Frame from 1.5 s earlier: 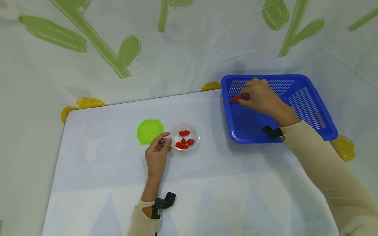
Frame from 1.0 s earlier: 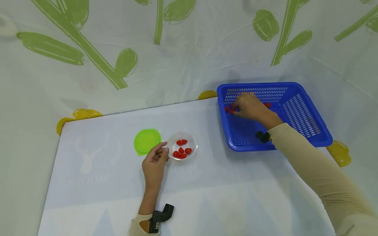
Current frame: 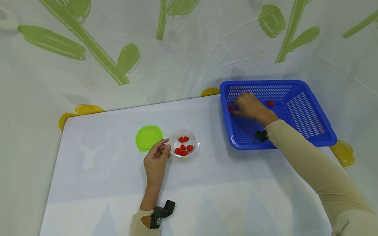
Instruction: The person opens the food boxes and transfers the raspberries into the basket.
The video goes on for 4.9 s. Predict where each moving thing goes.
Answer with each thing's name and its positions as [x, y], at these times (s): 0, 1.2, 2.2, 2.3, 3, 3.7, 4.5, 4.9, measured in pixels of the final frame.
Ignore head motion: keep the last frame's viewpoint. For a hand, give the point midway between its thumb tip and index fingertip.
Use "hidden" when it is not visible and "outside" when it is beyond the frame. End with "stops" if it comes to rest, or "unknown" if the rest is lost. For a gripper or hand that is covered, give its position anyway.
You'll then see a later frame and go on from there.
red raspberry: [190, 148] [190, 148] [190, 148] [190, 148] [187, 148] [187, 147] [190, 137] [205, 125]
right hand: [233, 112] [231, 110] [192, 140] [190, 143] [186, 148] [187, 148] [190, 139] [206, 128]

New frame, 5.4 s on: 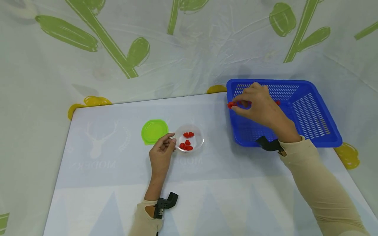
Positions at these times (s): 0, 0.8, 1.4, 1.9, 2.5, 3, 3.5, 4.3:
red raspberry: [231, 105] [242, 102] [243, 105] [242, 107] stops
right hand: [233, 108] [245, 104] [246, 108] [244, 110] [244, 110] [245, 105] [242, 107] [207, 133]

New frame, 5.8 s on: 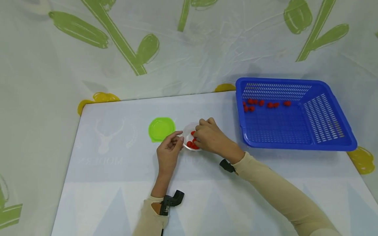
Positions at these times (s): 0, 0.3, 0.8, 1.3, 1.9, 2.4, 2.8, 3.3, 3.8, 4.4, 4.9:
red raspberry: [194, 141] [194, 141] [194, 138] [217, 122] [253, 101] [258, 102] [259, 102] [258, 104] [258, 107] stops
right hand: [195, 141] [196, 142] [194, 139] [218, 126] [257, 102] [262, 102] [260, 105] [259, 107] stops

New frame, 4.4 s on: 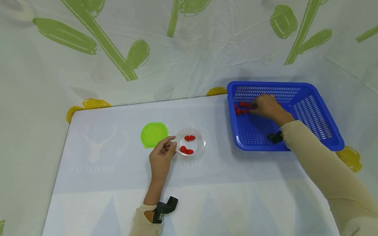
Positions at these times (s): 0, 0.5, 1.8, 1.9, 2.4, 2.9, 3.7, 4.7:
red raspberry: [187, 151] [187, 151] [187, 151] [187, 151] [187, 151] [187, 151] [187, 151] [197, 137]
right hand: [250, 111] [249, 111] [232, 115] [229, 117] [206, 131] [192, 145] [190, 153] [199, 141]

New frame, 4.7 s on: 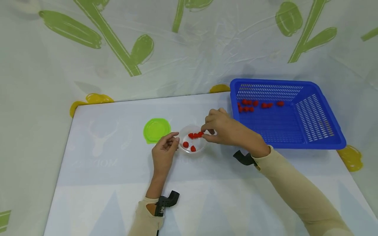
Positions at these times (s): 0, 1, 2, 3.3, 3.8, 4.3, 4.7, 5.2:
red raspberry: [200, 134] [245, 106] [256, 103] [256, 109] [256, 112] stops
right hand: [202, 137] [247, 110] [259, 106] [259, 109] [259, 107] [251, 108] [237, 115] [210, 131]

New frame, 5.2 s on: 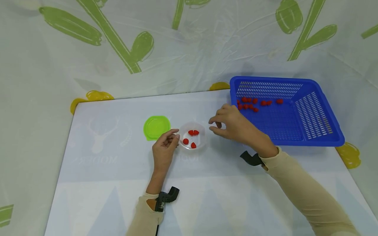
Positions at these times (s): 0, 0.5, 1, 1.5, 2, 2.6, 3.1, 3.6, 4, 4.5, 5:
red raspberry: [185, 141] [185, 141] [185, 141] [185, 141] [187, 138] [201, 131] [224, 118] [246, 101] [258, 98] [262, 97] [262, 104]
right hand: [209, 129] [193, 138] [188, 142] [186, 142] [189, 141] [202, 134] [227, 121] [249, 105] [259, 100] [262, 100] [263, 104]

